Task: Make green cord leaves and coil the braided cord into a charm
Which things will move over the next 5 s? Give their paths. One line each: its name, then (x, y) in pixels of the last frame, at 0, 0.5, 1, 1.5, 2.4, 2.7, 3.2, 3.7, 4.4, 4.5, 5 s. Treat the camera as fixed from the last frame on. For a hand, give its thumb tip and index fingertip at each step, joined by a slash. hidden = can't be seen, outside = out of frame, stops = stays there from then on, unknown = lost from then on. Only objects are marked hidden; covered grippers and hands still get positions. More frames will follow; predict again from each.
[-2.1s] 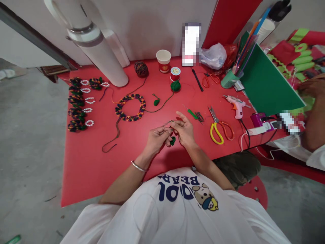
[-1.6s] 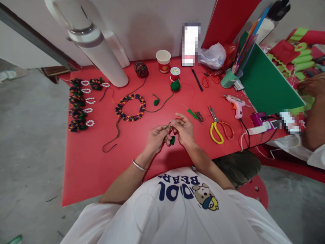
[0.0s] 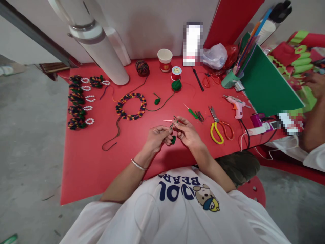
right hand: (174, 124)/(178, 118) (170, 127)/(175, 124) (171, 130)/(174, 122) (172, 130)/(175, 121) (171, 127)/(172, 120) (171, 126)/(173, 119) (170, 126)/(175, 120) (169, 123)/(176, 119) (170, 124)/(171, 113) (169, 124)/(172, 113) (168, 124)/(174, 116)

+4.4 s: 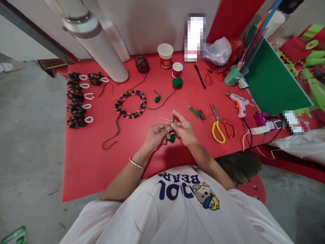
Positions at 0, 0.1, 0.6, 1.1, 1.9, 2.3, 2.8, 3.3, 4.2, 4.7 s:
right hand: (170, 123)/(171, 111) (170, 123)/(173, 111) (169, 123)/(175, 114) (168, 122)/(173, 115) (171, 121)/(176, 130) (166, 123)/(167, 132) (168, 122)/(172, 126) (167, 120)/(173, 127) (169, 124)/(178, 122) (170, 121)/(175, 123)

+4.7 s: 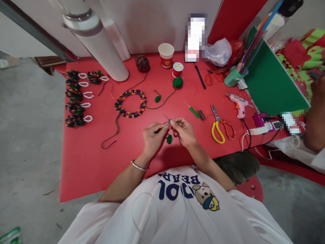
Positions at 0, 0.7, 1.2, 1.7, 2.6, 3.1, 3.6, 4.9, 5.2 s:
long metal needle: (167, 117) (164, 120) (165, 121) (170, 119) (174, 124) (172, 124) (169, 127) stops
left hand: (168, 126)/(170, 127) (163, 122)/(161, 123) (164, 121)/(159, 124) (166, 123)/(161, 125) (170, 129)/(167, 131) (169, 130)/(165, 132) (171, 131)/(167, 134) (172, 133)/(167, 131) (173, 135)/(169, 133)
right hand: (170, 121)/(175, 122) (165, 120)/(161, 121) (169, 122)/(165, 122) (174, 121)/(172, 117) (177, 121)/(179, 120) (171, 127)/(174, 120) (170, 124)/(173, 132) (170, 119)/(177, 126) (175, 113)/(176, 127)

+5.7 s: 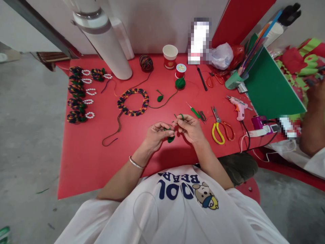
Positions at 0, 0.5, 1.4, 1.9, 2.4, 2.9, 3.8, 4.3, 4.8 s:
long metal needle: (174, 122) (170, 127) (171, 126) (169, 127) (169, 125) (171, 122) (173, 124) (183, 115) (187, 110)
green cord offcut: (182, 117) (182, 111) (182, 103) stops
left hand: (174, 133)/(168, 129) (174, 132)/(167, 128) (169, 127)/(164, 125) (162, 120)/(159, 123) (155, 116)/(153, 121) (166, 126)/(165, 118) (164, 119)/(165, 123) (171, 125)/(171, 127) (174, 128)/(172, 127)
right hand: (177, 121)/(177, 119) (172, 127)/(169, 129) (172, 126)/(168, 125) (171, 128)/(169, 132) (173, 125)/(171, 130) (174, 122)/(173, 128) (173, 124)/(173, 128) (182, 111)/(182, 119) (185, 107)/(183, 117)

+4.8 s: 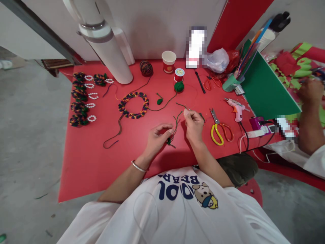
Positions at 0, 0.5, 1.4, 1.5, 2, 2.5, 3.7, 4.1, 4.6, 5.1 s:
green cord leaf with trailing ends: (169, 141) (167, 141) (181, 127) (181, 130) (175, 129) (176, 127) (175, 128) (177, 130) (187, 129) (182, 122)
long metal needle: (186, 112) (171, 121) (214, 96) (212, 96) (197, 121) (180, 127) (178, 128) (180, 130) (190, 130) (185, 122)
left hand: (173, 129)/(172, 129) (174, 129)/(173, 133) (177, 134)/(174, 120) (176, 132)/(179, 124) (176, 131)/(176, 126) (176, 132)/(174, 125) (175, 131)/(175, 131) (175, 136)/(175, 139) (201, 183)/(194, 183) (174, 131)/(170, 116)
right hand: (184, 109)/(182, 119) (175, 118)/(175, 123) (210, 99)/(200, 112) (207, 100)/(198, 113) (195, 122)/(196, 125) (180, 127)/(180, 130) (179, 128)/(179, 133) (181, 131)/(181, 135) (190, 130)/(190, 133) (185, 122)/(184, 125)

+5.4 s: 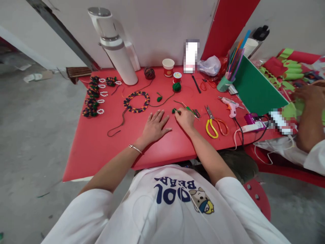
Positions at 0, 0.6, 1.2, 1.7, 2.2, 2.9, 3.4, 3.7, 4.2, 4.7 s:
green cord leaf with trailing ends: (174, 110) (169, 107) (166, 107) (165, 108) (166, 106) (161, 103) (160, 100) stops
long metal needle: (177, 110) (171, 108) (170, 109) (178, 107) (170, 109) (167, 111) (174, 106) (168, 110) stops
left hand: (171, 129)/(169, 117) (169, 117)/(164, 116) (167, 108)/(164, 107) (166, 106)/(164, 107) (163, 103)/(163, 109) (162, 103)/(160, 107) (160, 102)/(158, 105) stops
right hand: (176, 111)/(176, 112) (169, 107)/(170, 111) (167, 108)/(169, 112) (180, 98)/(173, 103) (169, 109)/(168, 112) (168, 111)/(166, 112) (174, 104)/(169, 103) (169, 110)/(165, 110) (170, 109)/(169, 112) (169, 111)/(168, 114)

